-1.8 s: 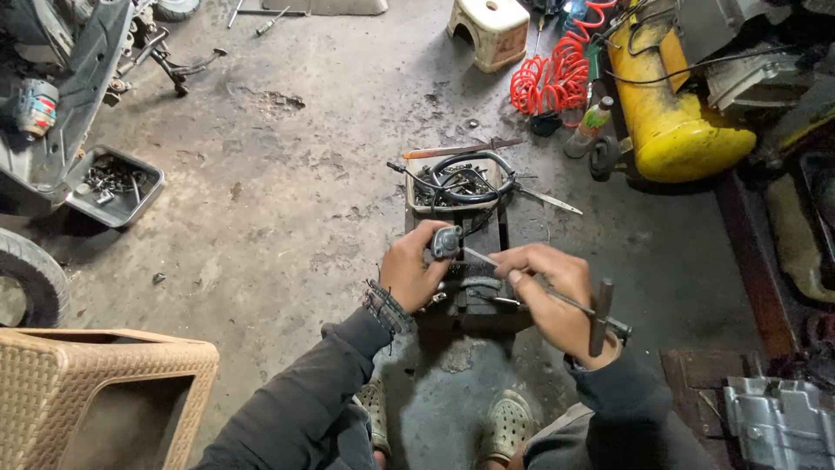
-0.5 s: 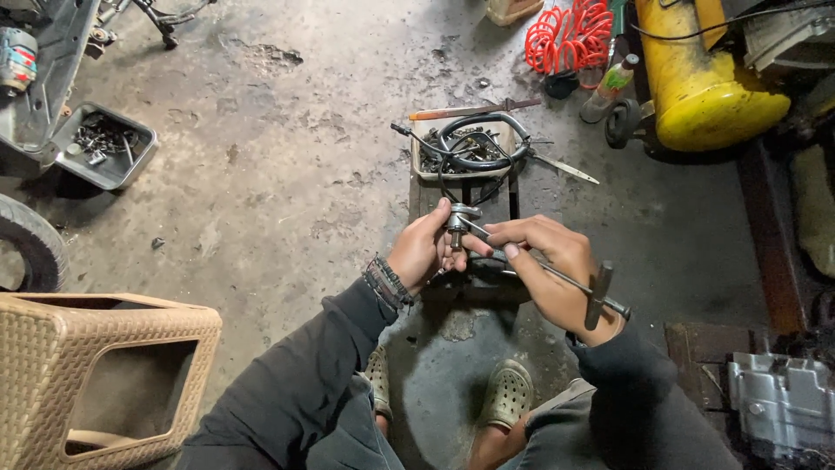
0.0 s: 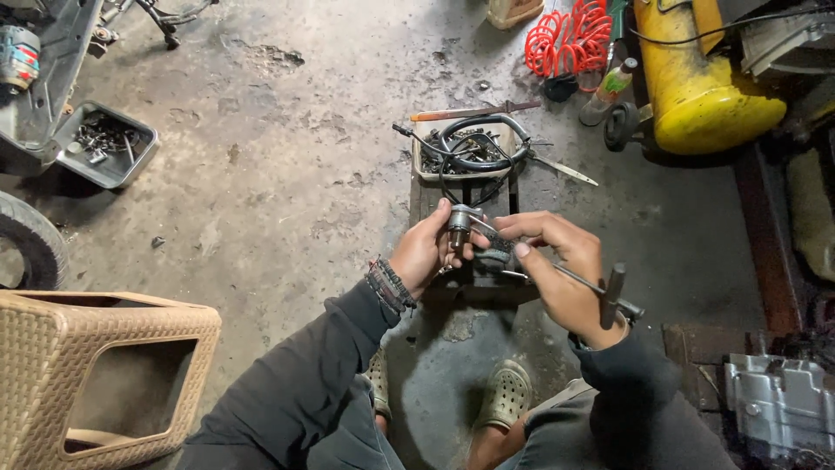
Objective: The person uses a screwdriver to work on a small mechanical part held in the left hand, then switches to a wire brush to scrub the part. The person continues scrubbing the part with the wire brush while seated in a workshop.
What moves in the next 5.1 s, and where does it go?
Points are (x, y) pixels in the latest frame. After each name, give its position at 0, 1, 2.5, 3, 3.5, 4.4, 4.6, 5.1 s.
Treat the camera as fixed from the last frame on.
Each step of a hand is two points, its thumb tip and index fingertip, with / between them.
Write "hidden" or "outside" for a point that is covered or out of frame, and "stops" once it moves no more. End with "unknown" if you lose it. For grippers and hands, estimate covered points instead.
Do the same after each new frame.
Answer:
left hand: (445, 196)/(479, 219) (458, 207)/(471, 204) (446, 206)/(453, 201) (450, 207)/(456, 200) (458, 216)/(465, 198) (455, 220)/(455, 209) stops

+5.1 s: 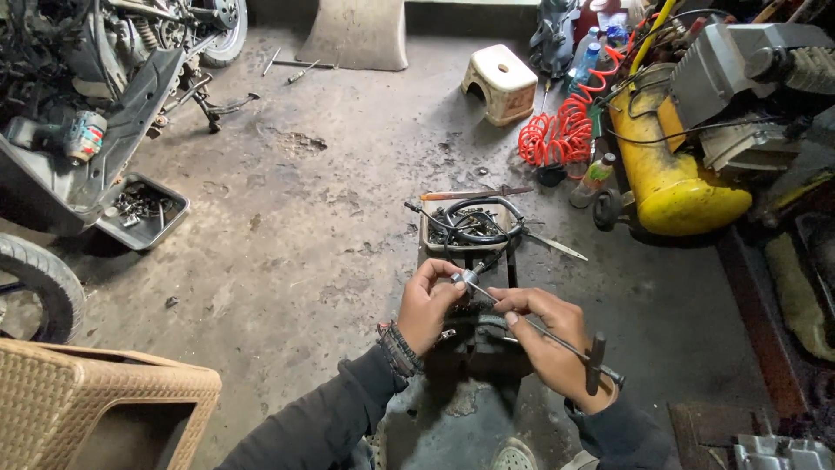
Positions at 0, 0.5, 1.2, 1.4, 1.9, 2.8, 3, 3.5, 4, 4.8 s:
left hand: (461, 284)/(459, 277) (466, 287)/(462, 277) (466, 288)/(462, 274) (456, 277)/(455, 271) (453, 272)/(451, 265) (472, 290)/(464, 272) (466, 282)/(455, 266) (463, 280)/(446, 259) (470, 288)/(457, 265) (471, 293)/(458, 270)

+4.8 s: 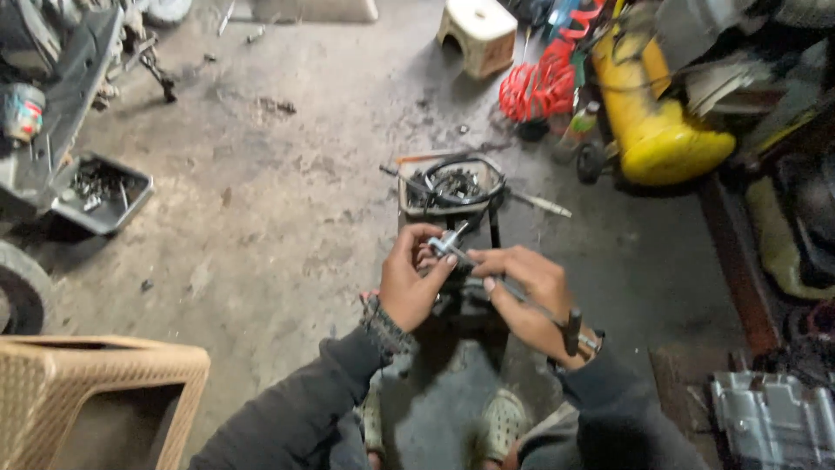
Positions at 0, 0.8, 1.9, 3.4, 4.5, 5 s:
small silver flanged metal part: (446, 242) (449, 237) (431, 224) (433, 257) (442, 249) (444, 249)
T-handle screwdriver: (528, 300) (528, 300) (532, 299) (535, 312) (516, 325) (536, 317)
left hand: (451, 255)/(436, 233) (451, 254)/(437, 231) (428, 236)/(419, 211) (421, 251)/(439, 243) (428, 253)/(426, 229) (428, 253)/(431, 227)
right hand: (487, 270)/(477, 273) (485, 273)/(476, 275) (492, 272)/(483, 272) (489, 286)/(479, 290) (483, 296)/(476, 300) (493, 285)/(486, 289)

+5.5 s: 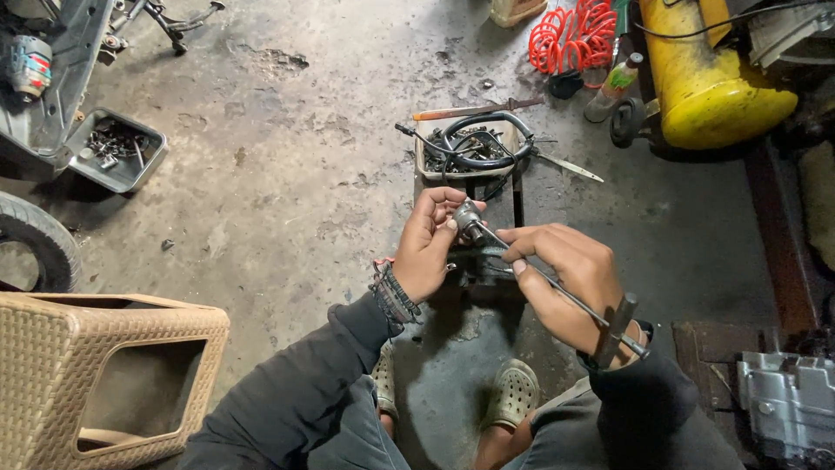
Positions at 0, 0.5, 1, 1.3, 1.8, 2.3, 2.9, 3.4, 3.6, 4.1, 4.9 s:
small silver flanged metal part: (468, 219) (456, 215) (465, 216) (468, 217) (461, 216) (466, 215) (468, 216) (471, 218) (472, 220) (452, 204) (463, 207)
T-handle screwdriver: (564, 290) (567, 288) (559, 293) (561, 293) (560, 291) (562, 287) (577, 276) (565, 285) (566, 286) (574, 276) (570, 276)
left hand: (450, 223)/(458, 197) (439, 216)/(449, 189) (446, 217)/(455, 190) (448, 215)/(455, 192) (445, 218)/(451, 192) (448, 222)/(450, 192) (452, 222)/(454, 191) (454, 223)/(457, 195) (457, 225)/(459, 196) (440, 209)/(439, 182) (456, 215)/(449, 186)
right hand: (517, 257)/(508, 263) (523, 258)/(511, 259) (517, 259)/(508, 265) (518, 260)/(510, 266) (512, 258)/(501, 260) (512, 260)/(505, 262) (521, 252)/(512, 254) (512, 257)/(505, 260) (514, 253)/(505, 256) (524, 248)/(515, 251) (522, 245)/(514, 245)

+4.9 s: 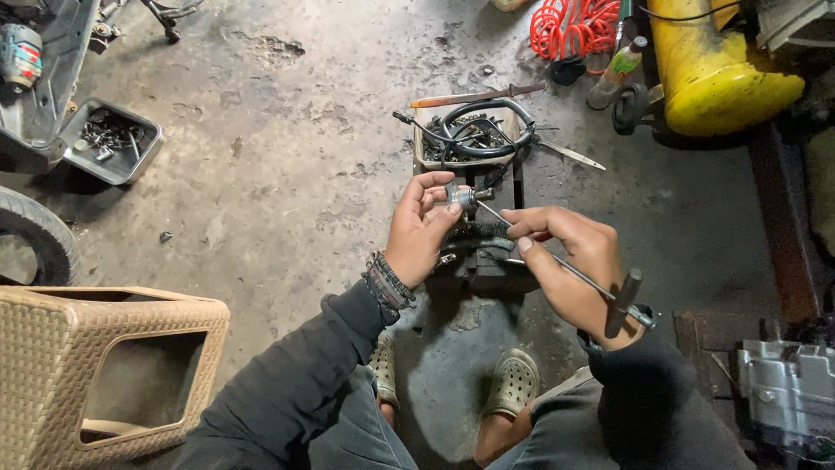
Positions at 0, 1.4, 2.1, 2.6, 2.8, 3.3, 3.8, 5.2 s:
small silver flanged metal part: (462, 196) (462, 222) (459, 203) (456, 195) (461, 197) (463, 196) (469, 197) (453, 205)
left hand: (455, 204)/(447, 175) (447, 207)/(467, 195) (438, 202)/(447, 180) (442, 200)/(442, 171) (445, 201)/(445, 171) (451, 202)/(448, 172) (461, 206)/(454, 178) (440, 203)/(453, 180)
right hand: (521, 235)/(513, 235) (519, 245)/(513, 249) (536, 230)/(527, 233) (520, 235)/(513, 237) (521, 235)/(514, 235) (514, 237)/(507, 239) (513, 238)/(504, 240) (509, 247)/(500, 250)

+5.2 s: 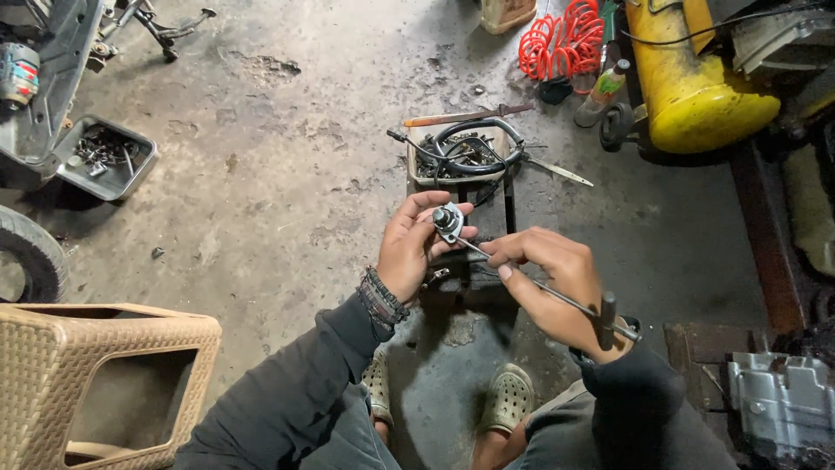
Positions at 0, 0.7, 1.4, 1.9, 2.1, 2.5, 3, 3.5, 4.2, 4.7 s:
small silver flanged metal part: (446, 221) (450, 230) (445, 230) (450, 229) (452, 228) (455, 231) (452, 229) (448, 224) (425, 193) (413, 196)
T-handle screwdriver: (555, 292) (563, 284) (564, 290) (558, 288) (557, 286) (560, 283) (554, 283) (561, 280) (572, 250) (554, 251)
left hand: (434, 219)/(446, 197) (437, 225)/(450, 202) (439, 224)/(448, 203) (437, 221)/(448, 198) (434, 221)/(447, 199) (435, 224)/(447, 202) (434, 223)/(447, 202) (429, 219)/(442, 198) (412, 200)/(406, 174) (407, 201)/(400, 180)
right hand: (501, 262)/(492, 265) (511, 256)/(504, 257) (511, 258)/(503, 260) (507, 259)/(501, 261) (507, 260)/(497, 260) (513, 255)/(503, 255) (508, 257)/(498, 257) (512, 254)/(503, 252) (537, 223)/(533, 227) (539, 239)/(545, 231)

